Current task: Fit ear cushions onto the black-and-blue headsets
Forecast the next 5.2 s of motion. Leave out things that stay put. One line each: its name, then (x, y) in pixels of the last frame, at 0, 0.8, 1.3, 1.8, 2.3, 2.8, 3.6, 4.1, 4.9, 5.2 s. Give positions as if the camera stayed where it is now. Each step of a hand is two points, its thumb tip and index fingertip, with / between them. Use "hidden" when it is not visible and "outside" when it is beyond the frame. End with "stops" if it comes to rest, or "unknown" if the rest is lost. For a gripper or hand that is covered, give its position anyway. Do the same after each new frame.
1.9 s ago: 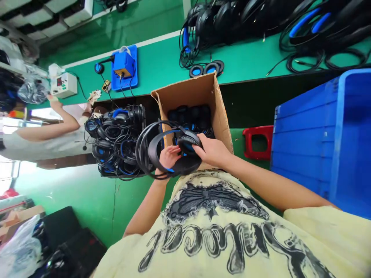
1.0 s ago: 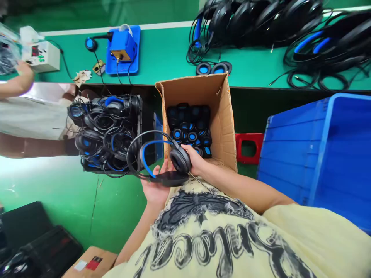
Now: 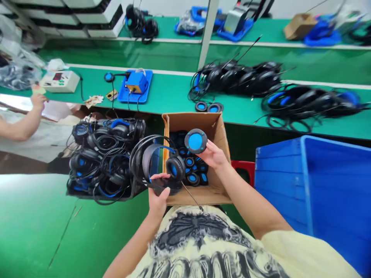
black-and-blue headset: (158, 164) (170, 157) (187, 165) (194, 162) (204, 156) (203, 156) (202, 154) (201, 151) (201, 146) (198, 144)
black ear cushion with blue center: (196, 141) (220, 185) (205, 194) (188, 198) (199, 188) (199, 187) (197, 183) (195, 181) (194, 175) (193, 173)
left hand: (168, 187)/(161, 177) (183, 206)/(174, 169) (186, 211)/(175, 173) (188, 197)/(180, 169) (200, 209)/(187, 175) (199, 204)/(184, 172) (197, 200)/(186, 169) (196, 200)/(188, 163) (191, 182)/(188, 157) (188, 172)/(188, 159)
right hand: (203, 143)/(198, 138) (241, 187)/(223, 164) (211, 206)/(203, 172) (198, 229)/(195, 209) (198, 199)/(193, 171) (197, 196)/(192, 171) (199, 192)/(190, 167) (200, 187)/(189, 164) (192, 176)/(188, 163) (188, 170)/(188, 165)

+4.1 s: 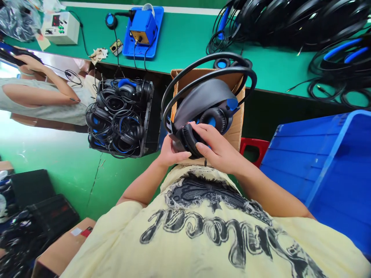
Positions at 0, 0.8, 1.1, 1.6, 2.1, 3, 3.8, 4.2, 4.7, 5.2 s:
black-and-blue headset: (204, 108) (207, 105) (204, 104) (197, 102) (196, 104) (190, 104) (185, 98) (207, 114) (245, 123) (249, 157)
black ear cushion with blue center: (192, 141) (193, 137) (193, 136) (187, 126) (187, 127) (180, 131) (176, 122) (192, 144) (208, 149) (211, 151)
left hand: (190, 157)/(188, 123) (188, 142)/(190, 119) (188, 132)/(190, 122) (177, 117)/(184, 119) (177, 117)/(184, 121) (168, 121)/(186, 113) (162, 113)/(179, 115) (182, 151)/(194, 120) (204, 167)/(207, 131) (203, 166)/(201, 124)
right hand: (196, 146)/(189, 124) (191, 136)/(189, 125) (188, 131)/(189, 128) (192, 140)/(187, 128) (197, 137)/(187, 135) (222, 156)/(214, 147) (222, 153)/(212, 146) (202, 154)/(185, 144) (221, 130)/(200, 127) unknown

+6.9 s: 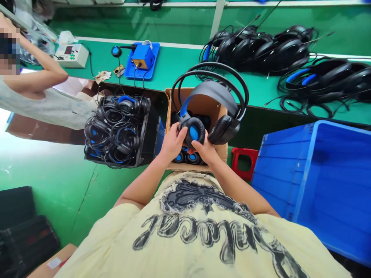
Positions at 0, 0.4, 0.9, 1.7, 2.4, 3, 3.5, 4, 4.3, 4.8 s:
black-and-blue headset: (210, 108) (206, 108) (206, 110) (203, 109) (222, 134) (200, 116) (193, 120) (196, 118) (202, 118) (235, 123)
black ear cushion with blue center: (194, 132) (191, 131) (192, 133) (188, 130) hidden hidden hidden hidden hidden (214, 146)
left hand: (187, 129)/(183, 129) (190, 136)/(183, 121) (189, 140)/(183, 123) (188, 134)/(183, 122) (187, 149)/(187, 123) (174, 132)/(180, 123) (195, 143)/(186, 142) (198, 146)/(187, 146) (205, 150)/(193, 146) (210, 169)/(205, 142)
right hand: (192, 139)/(195, 130) (194, 134)/(192, 137) (194, 138)/(192, 138) (191, 122)/(182, 121) (192, 154)/(178, 138) (186, 151)/(195, 133) (198, 151)/(199, 138) (203, 152)/(202, 142) (202, 153)/(204, 140) (228, 167)/(226, 146)

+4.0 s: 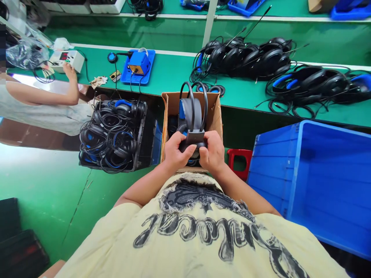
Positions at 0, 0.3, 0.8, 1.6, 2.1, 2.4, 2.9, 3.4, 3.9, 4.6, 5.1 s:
black-and-blue headset: (193, 120) (199, 119) (229, 123) (218, 127) (194, 118) (194, 124) (200, 132) (202, 144) (204, 156) (204, 158) (204, 162)
black ear cushion with blue center: hidden hidden (211, 145) (207, 137) (204, 129) (203, 125) (200, 116) (203, 127) (201, 137) (199, 139) (198, 143)
left hand: (196, 145)/(186, 146) (203, 149)/(192, 146) (208, 167)/(202, 141) (208, 158)/(199, 140) (193, 127)/(188, 131) (195, 138)/(199, 126) (201, 124)/(203, 102) (200, 134)/(203, 114) (198, 140)/(205, 124) (201, 149)/(205, 123) (201, 147)/(206, 131)
right hand: (201, 151)/(199, 142) (201, 152)/(201, 140) (224, 164)/(222, 145) (218, 144)/(218, 134) (198, 126)/(196, 129) (200, 122)/(196, 133) (204, 126)/(201, 101) (206, 133)/(201, 111) (207, 143)/(199, 122) (206, 152)/(196, 119) (203, 151)/(195, 128)

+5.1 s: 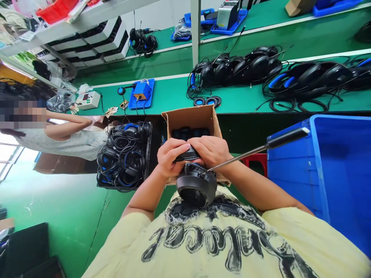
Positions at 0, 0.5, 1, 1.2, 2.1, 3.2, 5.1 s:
black-and-blue headset: (195, 175) (192, 172) (196, 176) (195, 174) (193, 173) (198, 165) (170, 137)
black ear cushion with blue center: (188, 158) (185, 154) (194, 162) (193, 157) (183, 155) (199, 151) (170, 151)
left hand: (190, 161)/(191, 147) (188, 161)/(186, 143) (190, 176)/(194, 146) (194, 164)/(195, 145) (185, 158)/(182, 142) (193, 158)/(190, 130) (162, 145)/(162, 143)
right hand: (191, 165)/(186, 143) (191, 159)/(183, 140) (207, 163)/(192, 142) (205, 162)/(192, 141) (191, 160)/(184, 143) unknown

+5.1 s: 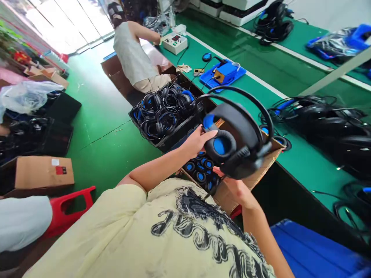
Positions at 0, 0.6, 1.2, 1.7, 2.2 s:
black-and-blue headset: (235, 135) (166, 117) (121, 111) (81, 101) (137, 117)
black ear cushion with blue center: (221, 145) (159, 128) (133, 116) (107, 104) hidden
left hand: (221, 134)/(218, 132) (155, 117)/(157, 118) unknown
right hand: (237, 191)/(218, 167) (210, 141)/(209, 144) (144, 104)/(146, 102) (160, 115)/(160, 118) (145, 110)/(136, 105)

